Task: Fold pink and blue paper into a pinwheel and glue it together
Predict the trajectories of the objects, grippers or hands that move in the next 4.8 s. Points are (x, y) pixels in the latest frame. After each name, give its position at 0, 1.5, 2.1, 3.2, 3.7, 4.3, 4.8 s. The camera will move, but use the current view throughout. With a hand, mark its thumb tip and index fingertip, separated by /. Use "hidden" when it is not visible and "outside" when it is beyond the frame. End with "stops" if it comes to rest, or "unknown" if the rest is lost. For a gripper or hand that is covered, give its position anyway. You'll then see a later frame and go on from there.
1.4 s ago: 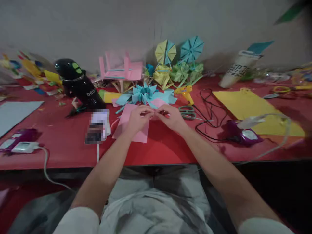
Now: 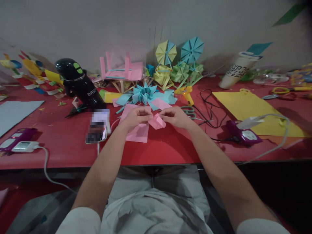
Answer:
small folded pink paper piece: (157, 122) (161, 126) (160, 119) (158, 116) (156, 112) (155, 109) (155, 113)
left hand: (155, 118)/(152, 116) (157, 123)/(154, 120) (156, 117)/(153, 116) (155, 116)/(153, 112) (155, 107)/(155, 111) (156, 117)/(154, 104) (154, 113)/(154, 107)
right hand: (159, 118)/(159, 119) (159, 118)/(163, 124) (160, 111)/(162, 117) (158, 113)/(158, 115) (159, 112)/(157, 111) (157, 114)/(161, 111) (159, 112)/(161, 112)

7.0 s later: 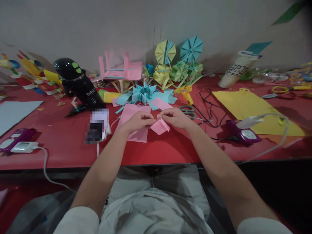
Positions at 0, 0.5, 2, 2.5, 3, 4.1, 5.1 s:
small folded pink paper piece: (160, 126) (160, 125) (160, 115) (160, 115) (160, 116) (155, 115) (155, 115)
left hand: (157, 121)/(154, 125) (156, 122)/(155, 123) (155, 115)/(156, 111) (156, 115)/(156, 110) (157, 115)/(157, 110) (155, 112)/(154, 113) (153, 113)/(154, 113)
right hand: (157, 117)/(159, 122) (158, 119)/(159, 122) (162, 107)/(163, 112) (162, 107)/(162, 112) (160, 108)/(160, 112) (155, 113)/(157, 115) (155, 113)/(155, 114)

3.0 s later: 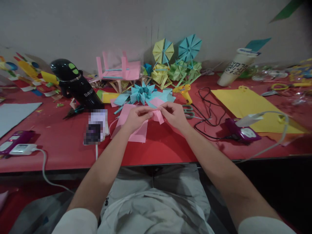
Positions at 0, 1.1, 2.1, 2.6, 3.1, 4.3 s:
small folded pink paper piece: (158, 116) (153, 115) (153, 115) (153, 114) (154, 114) (151, 119)
left hand: (155, 115)/(155, 110) (153, 112)/(152, 113) (152, 112)/(152, 112) (150, 111)/(151, 110) (152, 112)/(148, 102) (152, 114)/(148, 117)
right hand: (158, 107)/(159, 112) (154, 113)/(155, 115) (153, 113)/(153, 113) (156, 109)/(156, 110) (153, 114)/(154, 113) (152, 116)/(157, 120)

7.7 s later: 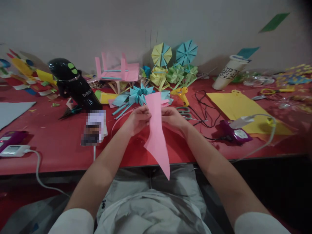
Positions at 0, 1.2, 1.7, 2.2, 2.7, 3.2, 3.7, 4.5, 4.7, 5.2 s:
large pink paper sheet: (156, 133) hidden (124, 137) (118, 137) (118, 137) (143, 117) (157, 127) (146, 119) (146, 112) (146, 109)
right hand: (155, 119)/(151, 114) (155, 120)/(148, 105) (154, 122)/(150, 117) (158, 109)/(157, 111) (156, 122)/(151, 112) (169, 96)/(159, 107) (150, 127)/(145, 109) (160, 127)/(147, 107) (164, 121)/(149, 107) (161, 113)/(153, 108)

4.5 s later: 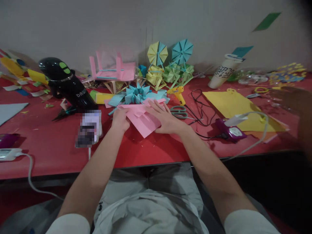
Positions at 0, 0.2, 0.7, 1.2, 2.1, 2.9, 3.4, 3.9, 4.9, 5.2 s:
large pink paper sheet: (143, 118) (143, 112) (142, 109) (151, 102) (150, 123) stops
left hand: (131, 109)/(126, 107) (132, 108)/(129, 105) (134, 107)/(133, 107) (137, 100)/(135, 100) (142, 109)/(140, 106) (130, 103)/(127, 103) (128, 102)/(126, 102) stops
right hand: (157, 127)/(143, 107) (160, 120)/(145, 107) (157, 113)/(150, 107) (154, 110)/(155, 110) (151, 114)/(153, 110) (153, 116)/(151, 111) stops

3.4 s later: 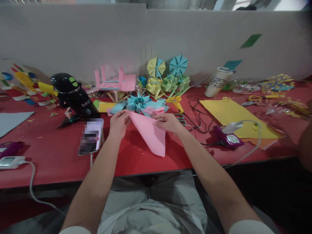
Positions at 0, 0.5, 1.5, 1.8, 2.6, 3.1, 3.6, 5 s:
left hand: (130, 111)/(127, 111) (130, 112)/(128, 111) (130, 113)/(128, 111) (129, 112)/(127, 111) (127, 109)/(125, 111) (127, 110)/(125, 110) (127, 108)/(126, 111) (139, 117)/(138, 115)

